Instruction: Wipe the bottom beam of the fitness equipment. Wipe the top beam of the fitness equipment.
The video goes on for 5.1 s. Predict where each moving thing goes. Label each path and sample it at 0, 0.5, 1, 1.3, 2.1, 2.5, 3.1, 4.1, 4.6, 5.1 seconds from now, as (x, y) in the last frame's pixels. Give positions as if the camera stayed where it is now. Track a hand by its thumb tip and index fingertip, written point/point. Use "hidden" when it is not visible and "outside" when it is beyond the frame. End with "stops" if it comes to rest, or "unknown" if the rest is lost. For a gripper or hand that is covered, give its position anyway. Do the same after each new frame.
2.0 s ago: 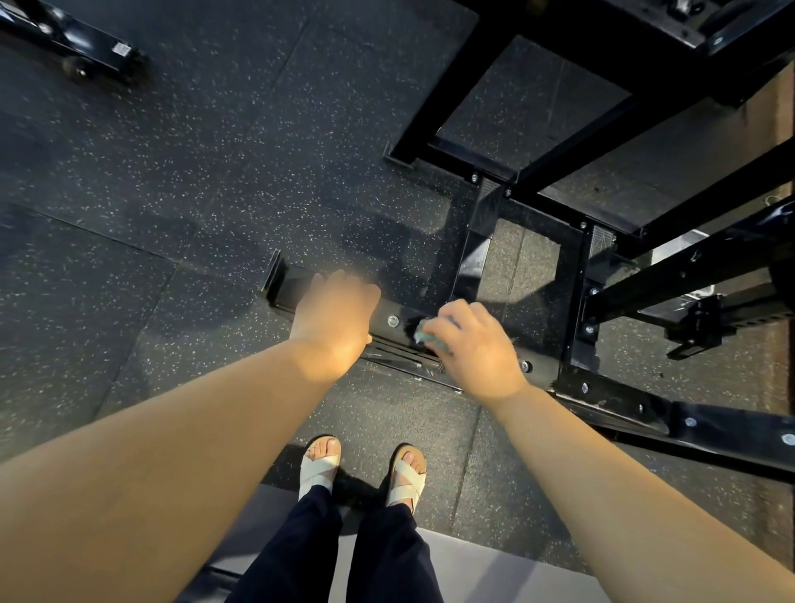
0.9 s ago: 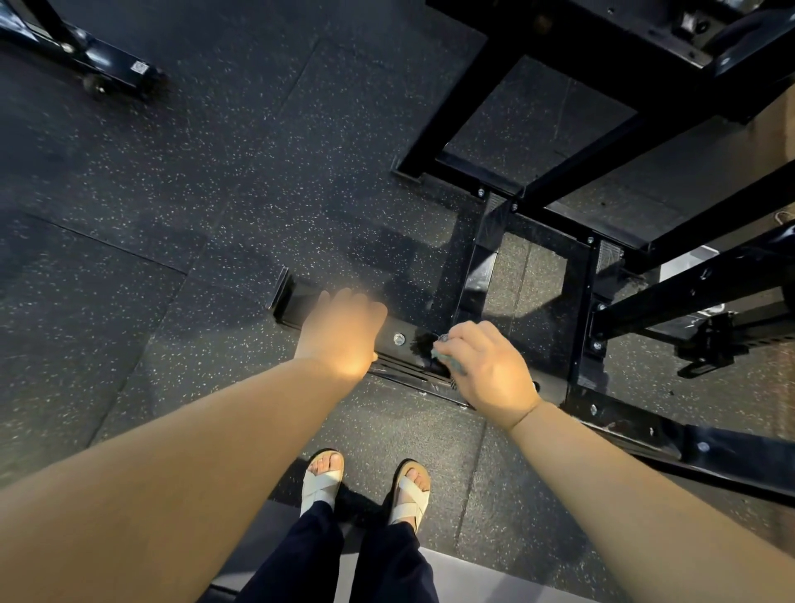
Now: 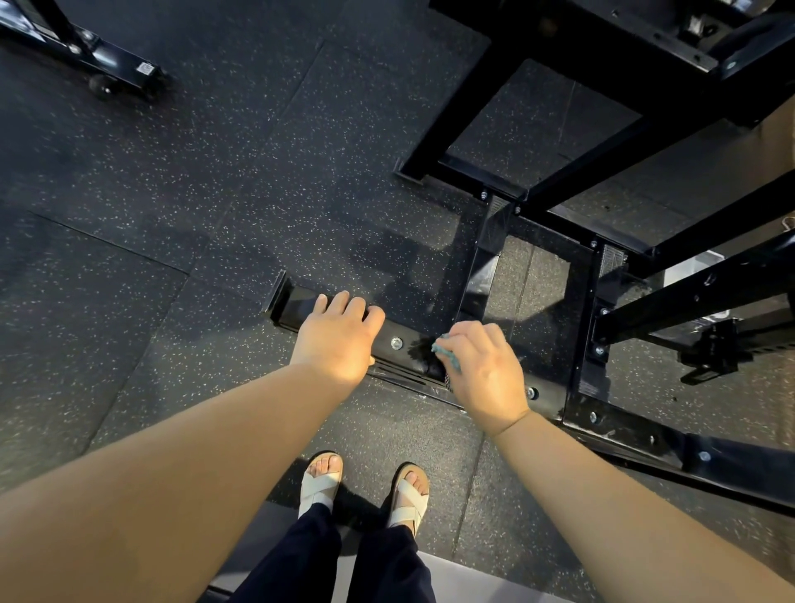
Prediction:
teal cleaning cloth: (447, 357) (487, 388) (432, 356) (334, 376) (496, 364) (650, 417) (622, 433) (673, 530) (625, 440) (596, 482)
left hand: (374, 343)/(375, 299) (372, 347)/(374, 299) (366, 351)/(367, 305) (284, 373)/(297, 343) (465, 404)/(478, 378) (554, 423)/(555, 364) (580, 438)/(590, 383) (602, 439)/(603, 387) (600, 429)/(600, 399) (599, 406)/(603, 388)
right hand: (439, 350)/(437, 346) (423, 379)/(418, 347) (412, 354)/(426, 332) (343, 371)/(328, 349) (507, 406)/(506, 364) (647, 448)/(660, 414) (618, 475)/(611, 433) (700, 533)/(681, 495) (628, 440)/(631, 416) (547, 433)/(585, 447)

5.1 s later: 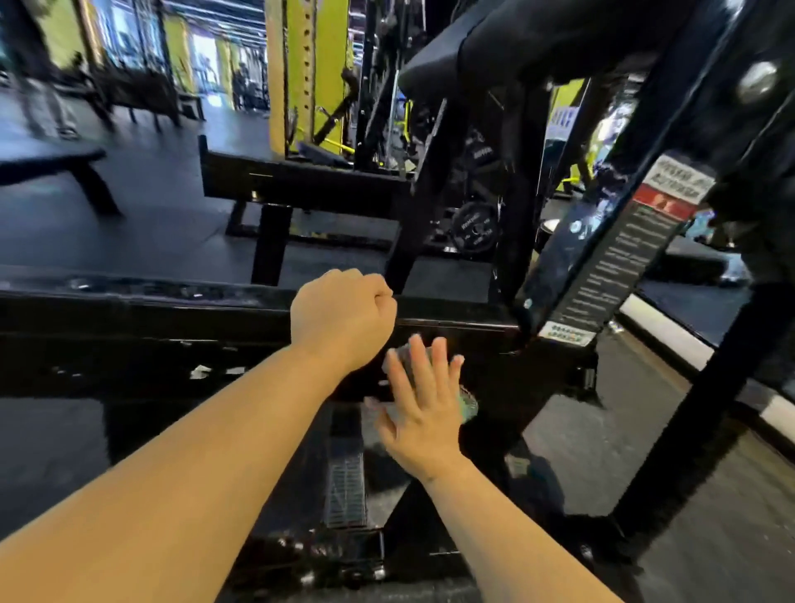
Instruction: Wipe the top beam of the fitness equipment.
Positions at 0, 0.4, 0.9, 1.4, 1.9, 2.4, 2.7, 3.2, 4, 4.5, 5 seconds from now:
teal cleaning cloth: (461, 402) (425, 364) (412, 359) (403, 361) (395, 364) (469, 372) (269, 376) (279, 360) (354, 365) (224, 382) (177, 391)
left hand: (381, 283)/(391, 284) (375, 278)/(391, 280) (385, 276)/(390, 283) (228, 272)/(232, 280) (227, 278)/(223, 301) (226, 277)/(216, 302) (221, 279)/(223, 299) (231, 279)/(231, 292) (209, 278)/(250, 239) (44, 256)/(41, 287) (31, 244)/(54, 250)
right hand: (378, 383)/(399, 338) (379, 370)/(411, 325) (394, 358)/(420, 324) (297, 383)/(301, 336) (361, 361)/(405, 328) (443, 368)/(499, 346) (246, 401)/(230, 356) (237, 371)/(262, 324) (340, 368)/(344, 325) (158, 393)/(92, 363) (79, 394)/(22, 358)

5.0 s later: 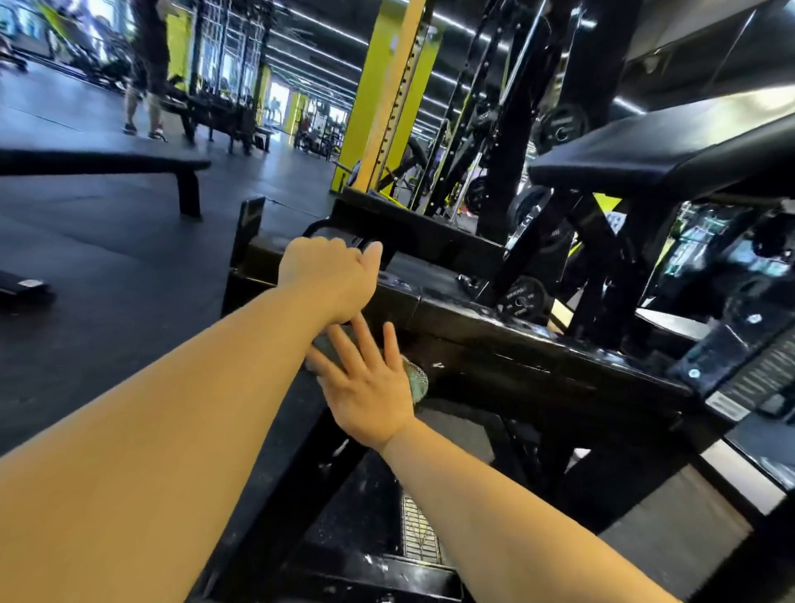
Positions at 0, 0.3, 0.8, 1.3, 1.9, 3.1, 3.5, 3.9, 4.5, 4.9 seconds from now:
teal cleaning cloth: (410, 380) (494, 379) (419, 362) (391, 374) (401, 378) (337, 354) (457, 373) (483, 394) (521, 348) (683, 447)
left hand: (367, 242)/(359, 249) (373, 243)/(356, 251) (371, 248)/(350, 267) (372, 240)/(347, 276) (366, 246)/(358, 248) (240, 191)/(274, 224) (287, 267)/(256, 223) (480, 311)/(473, 295) (498, 315)/(493, 319) (573, 369)/(561, 352)
right hand: (325, 365)/(309, 325) (474, 384)/(483, 351) (406, 375)/(409, 336) (299, 349)/(296, 315) (317, 343)/(322, 304) (252, 322)/(263, 265) (439, 368)/(465, 339) (400, 362)/(420, 321) (479, 347)/(536, 326) (662, 437)/(715, 440)

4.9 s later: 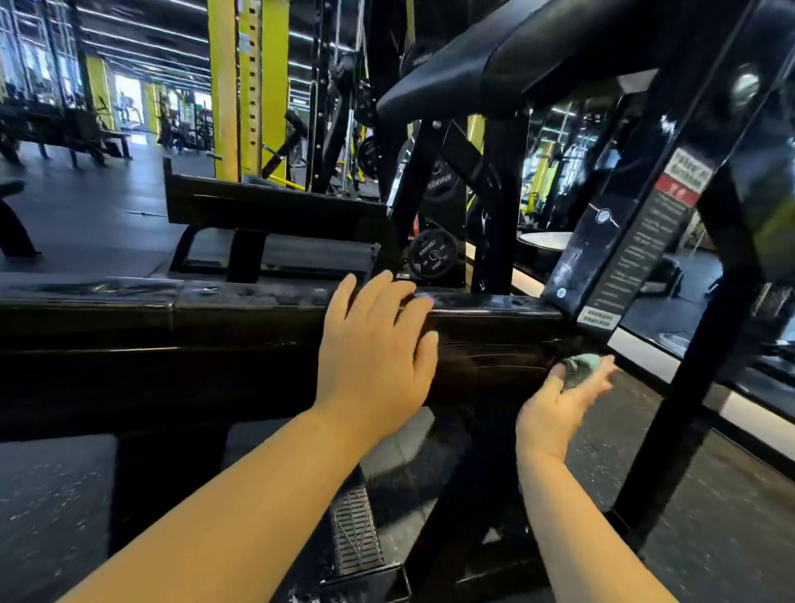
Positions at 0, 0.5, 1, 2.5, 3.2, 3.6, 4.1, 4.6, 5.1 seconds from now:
teal cleaning cloth: (579, 370) (578, 459) (602, 357) hidden (126, 356) (139, 349) (203, 373) (115, 410) (149, 525)
left hand: (428, 331)/(420, 312) (587, 414)/(578, 378) (508, 331)/(510, 309) (435, 281)/(413, 293) (135, 195)/(187, 280) (114, 197)/(176, 241) outside outside (44, 492)/(125, 458)
right hand: (558, 366)/(606, 353) (593, 402)/(540, 396) (621, 348)/(638, 323) (354, 370)/(356, 332) (169, 386)/(117, 346) (104, 405)/(77, 335) (205, 394)/(157, 364) (152, 409)/(61, 406) (161, 568)/(111, 543)

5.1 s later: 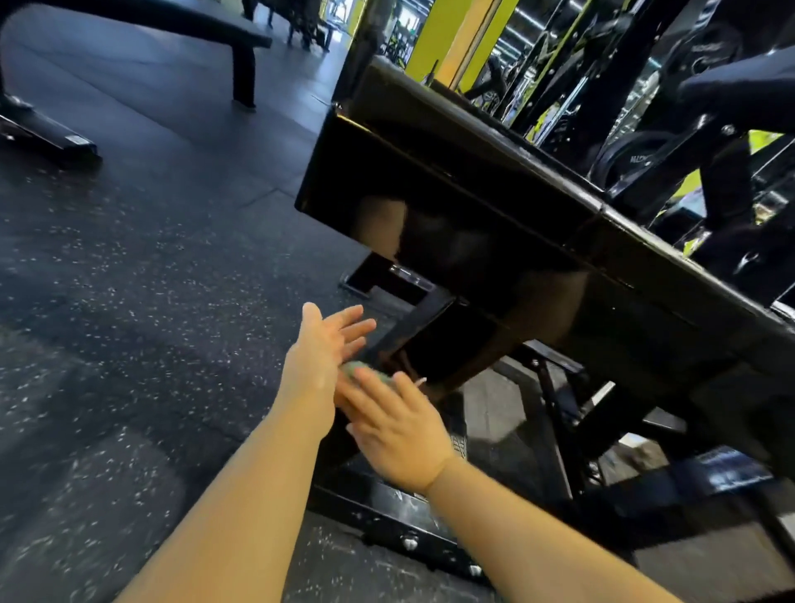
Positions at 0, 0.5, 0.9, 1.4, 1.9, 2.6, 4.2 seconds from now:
teal cleaning cloth: (364, 374) (413, 363) (472, 335) (445, 318) (444, 319) (376, 401) (464, 271)
left hand: (319, 306)/(365, 312) (342, 324)/(385, 337) unknown
right hand: (359, 412)/(339, 372) (384, 381)/(391, 346) (434, 351)/(486, 321) (436, 327)/(467, 297) (444, 323)/(490, 299) (370, 396)/(415, 379) (461, 257)/(505, 214)

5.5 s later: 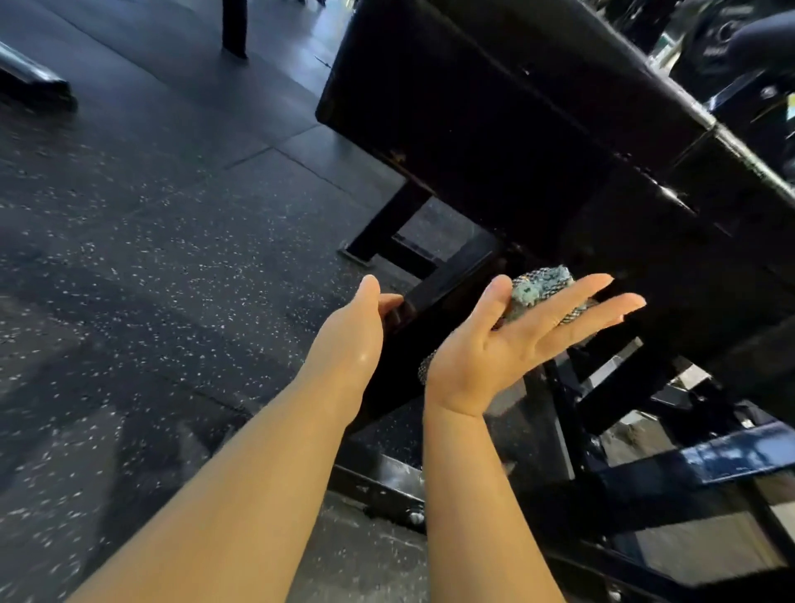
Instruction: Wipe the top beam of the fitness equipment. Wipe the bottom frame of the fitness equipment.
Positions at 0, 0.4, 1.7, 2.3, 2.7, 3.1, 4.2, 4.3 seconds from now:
teal cleaning cloth: hidden hidden (382, 531) (388, 491) (445, 491) (399, 486) (415, 481) (387, 469)
left hand: (367, 281)/(412, 299) (329, 296)/(367, 316) (320, 469)/(327, 488) (348, 478)/(347, 443) (367, 487)/(357, 445) (357, 480)/(357, 449) (350, 478)/(351, 460) (352, 476)/(354, 458)

